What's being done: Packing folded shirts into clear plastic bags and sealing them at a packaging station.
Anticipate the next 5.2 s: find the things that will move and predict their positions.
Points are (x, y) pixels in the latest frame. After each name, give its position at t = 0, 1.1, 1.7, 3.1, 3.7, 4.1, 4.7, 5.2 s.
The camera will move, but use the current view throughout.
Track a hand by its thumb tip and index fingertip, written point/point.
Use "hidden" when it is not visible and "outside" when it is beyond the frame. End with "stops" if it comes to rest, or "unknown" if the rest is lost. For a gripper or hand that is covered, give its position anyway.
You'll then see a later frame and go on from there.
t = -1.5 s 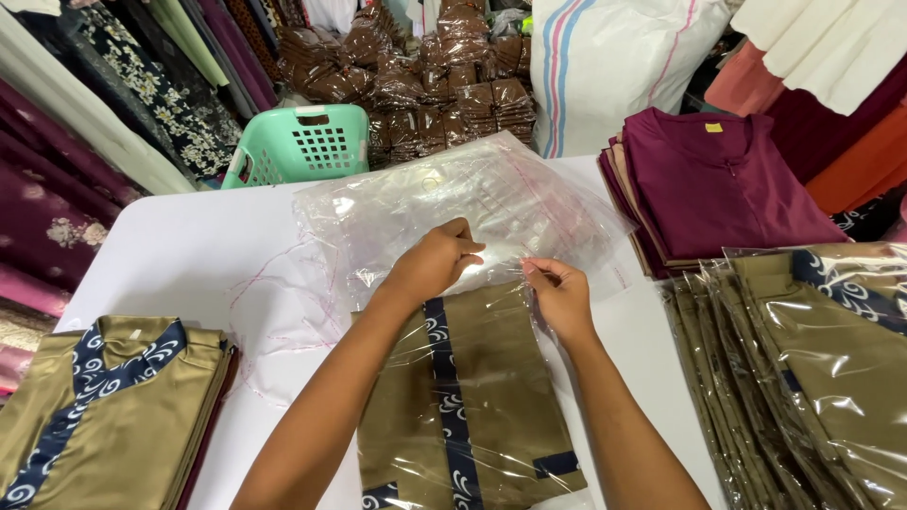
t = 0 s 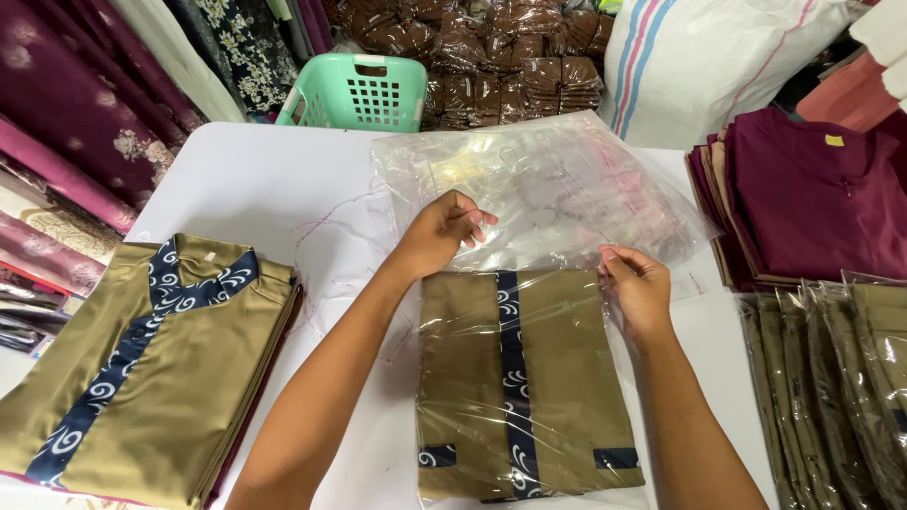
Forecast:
thin pink adhesive backing strip: (531, 244) (412, 238) (359, 273) hidden hidden hidden hidden hidden
left hand: (477, 216)/(480, 220) (395, 231)/(397, 221) (346, 245)/(344, 244) (430, 261)/(425, 264) (435, 256)/(435, 262) (432, 268)/(431, 265) (425, 295)/(424, 272) (424, 300)/(421, 283)
right hand: (606, 254)/(601, 249) (604, 256)/(601, 251) (606, 255)/(603, 250) (607, 263)/(602, 261) (600, 250)/(599, 262) (609, 271)/(605, 265) (612, 296)/(607, 275) (601, 300)/(603, 279)

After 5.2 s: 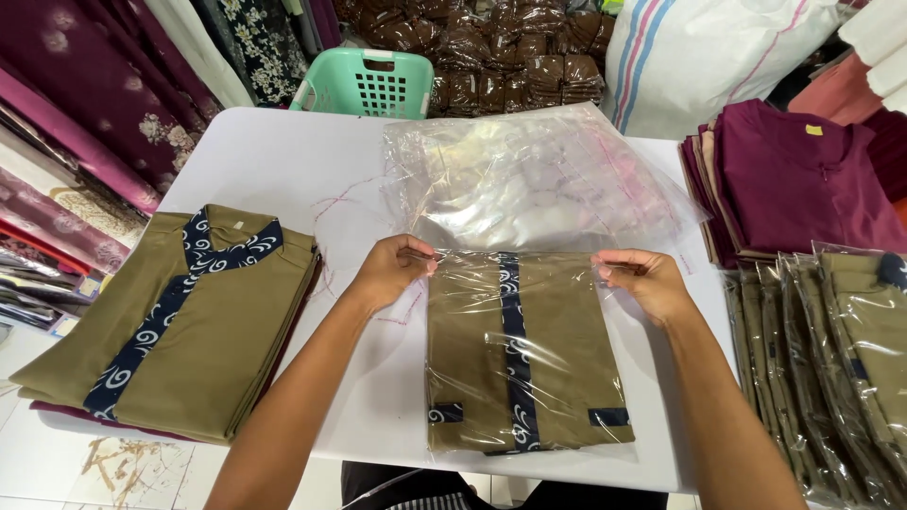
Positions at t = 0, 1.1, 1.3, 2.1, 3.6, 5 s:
olive shirt in clear plastic bag: (524, 350) (517, 348) (517, 348) (524, 331) (516, 353) (808, 337)
left hand: (434, 270)/(432, 255) (521, 315)/(499, 268) (520, 315)/(500, 267) (460, 312)/(444, 299) (522, 336)/(504, 286) (670, 307)/(644, 271)
right hand: (598, 272)/(601, 254) (521, 317)/(513, 276) (521, 316)/(515, 276) (590, 329)/(605, 323) (525, 340)/(529, 298) outside

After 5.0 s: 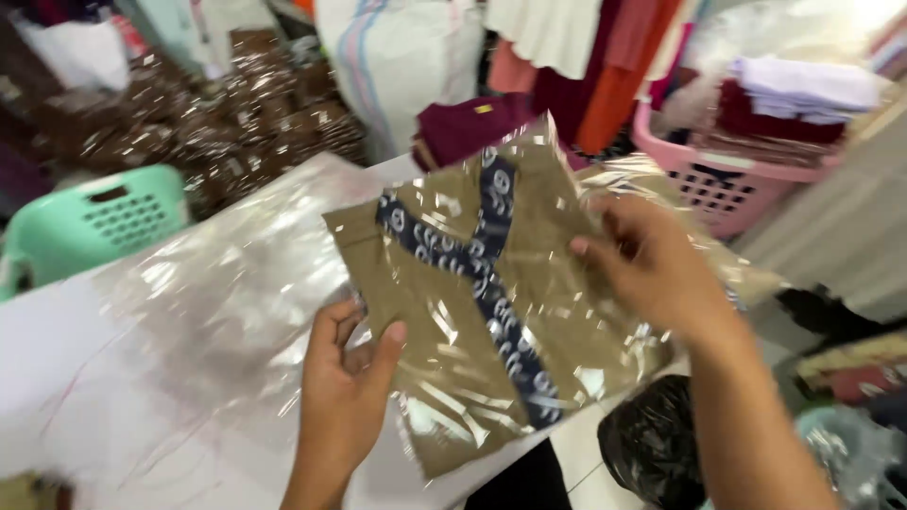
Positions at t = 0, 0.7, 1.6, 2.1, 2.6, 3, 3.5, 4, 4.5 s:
olive shirt in clear plastic bag: (496, 297) (645, 233) (434, 266) stops
empty clear plastic bag: hidden hidden hidden (338, 242) (299, 277) (292, 294) (266, 326) (295, 325) (282, 326)
left hand: (396, 332)/(371, 308) (597, 268)/(528, 251) (641, 239)/(601, 194) (407, 294)/(393, 274) (309, 366)/(303, 364) (280, 376)/(278, 376) (296, 377)/(272, 358) (267, 367)/(270, 360) (233, 374)/(180, 370)
right hand: (572, 241)/(566, 219) (681, 213)/(675, 182) (657, 221)/(638, 197) (456, 290)/(444, 259) (336, 340)/(334, 339) (339, 325)/(331, 327) (334, 267)/(326, 268) (303, 359)/(299, 321) (341, 289)/(328, 293)

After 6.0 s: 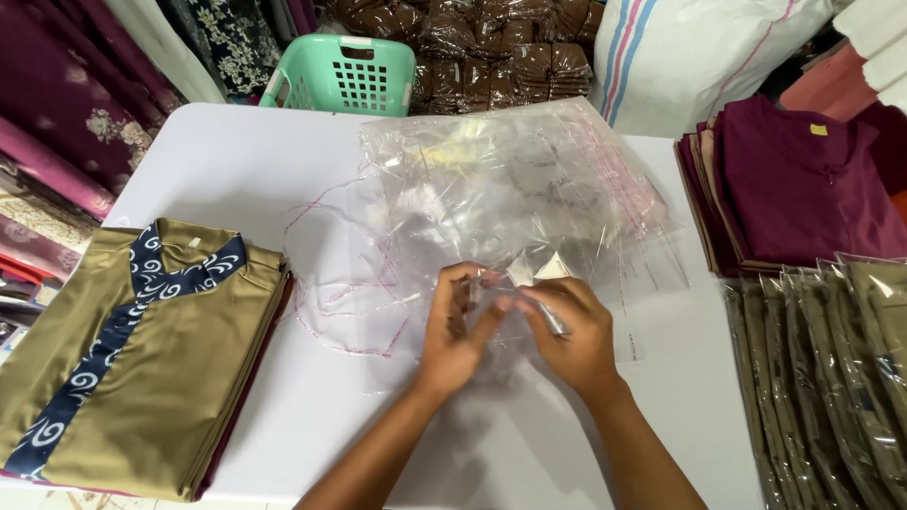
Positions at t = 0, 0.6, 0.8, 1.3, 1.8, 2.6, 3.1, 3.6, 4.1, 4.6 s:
left hand: (518, 303)/(489, 273) (483, 294)/(451, 279) (495, 305)/(478, 278) (506, 307)/(496, 278) (486, 290)/(483, 289) (486, 291)/(487, 283) (465, 283)/(482, 276) (502, 322)/(465, 273) (478, 321)/(482, 312) (512, 333)/(531, 331)
right hand: (513, 306)/(516, 298) (533, 308)/(542, 283) (507, 316)/(532, 290) (511, 333)/(501, 306) (535, 307)/(519, 301) (540, 296)/(537, 286) (543, 294)/(541, 290) (555, 281)/(560, 270) (552, 300)/(554, 298) (542, 292)/(547, 270)

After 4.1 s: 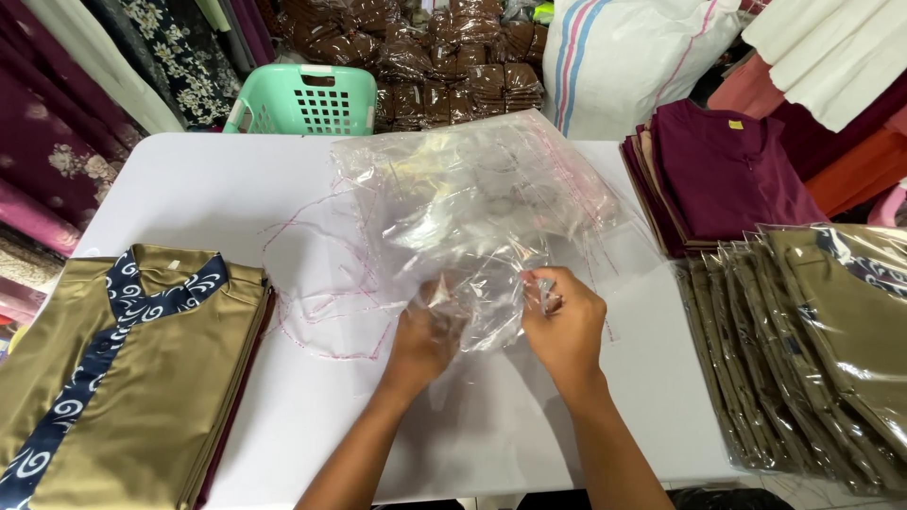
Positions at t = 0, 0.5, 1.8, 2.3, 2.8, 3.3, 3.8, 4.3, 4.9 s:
empty clear plastic bag: (465, 262) (467, 262) (470, 257) (488, 249) (464, 246) (462, 254) stops
left hand: (459, 312)/(463, 304) (491, 318)/(508, 315) (487, 247)/(444, 204) (486, 217)/(453, 187) (465, 181)/(437, 144) (442, 163)/(411, 149) (460, 163)/(454, 150) (415, 161)/(486, 161) (434, 159)/(447, 147)
right hand: (524, 286)/(526, 283) (515, 278)/(517, 257) (518, 334)/(494, 316) (520, 341)/(500, 319) (505, 339)/(484, 333) (491, 351)/(466, 345) (486, 363)/(457, 347) (503, 354)/(484, 341) (502, 366)/(478, 352)

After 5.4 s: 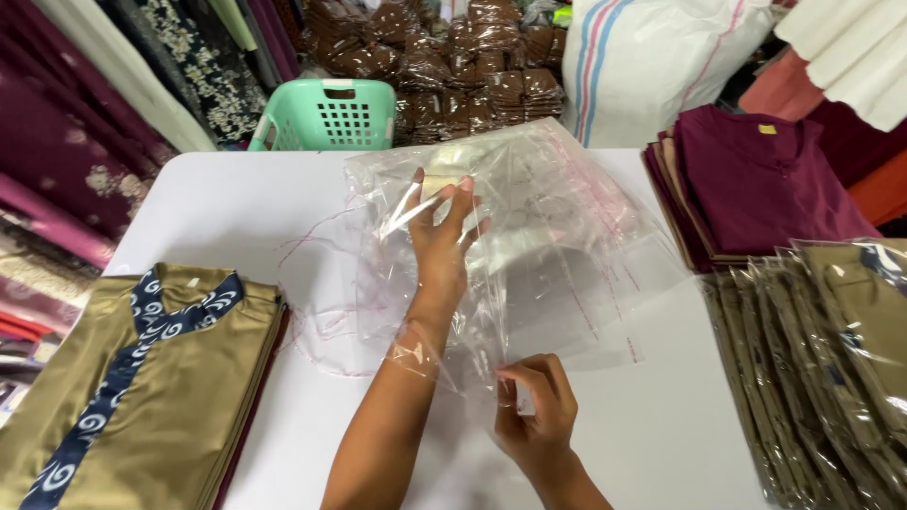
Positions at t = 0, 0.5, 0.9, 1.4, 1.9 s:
empty clear plastic bag: (461, 276) (447, 275) (452, 273) (434, 278) (479, 264)
left hand: (467, 181)/(458, 184) (443, 181)/(397, 182) (444, 191)/(400, 171) (419, 212)/(373, 176) (471, 311)/(462, 268)
right hand: (515, 379)/(499, 371) (515, 388)/(499, 379) (505, 402)/(481, 386) (474, 423)/(478, 349) (575, 201)/(574, 200)

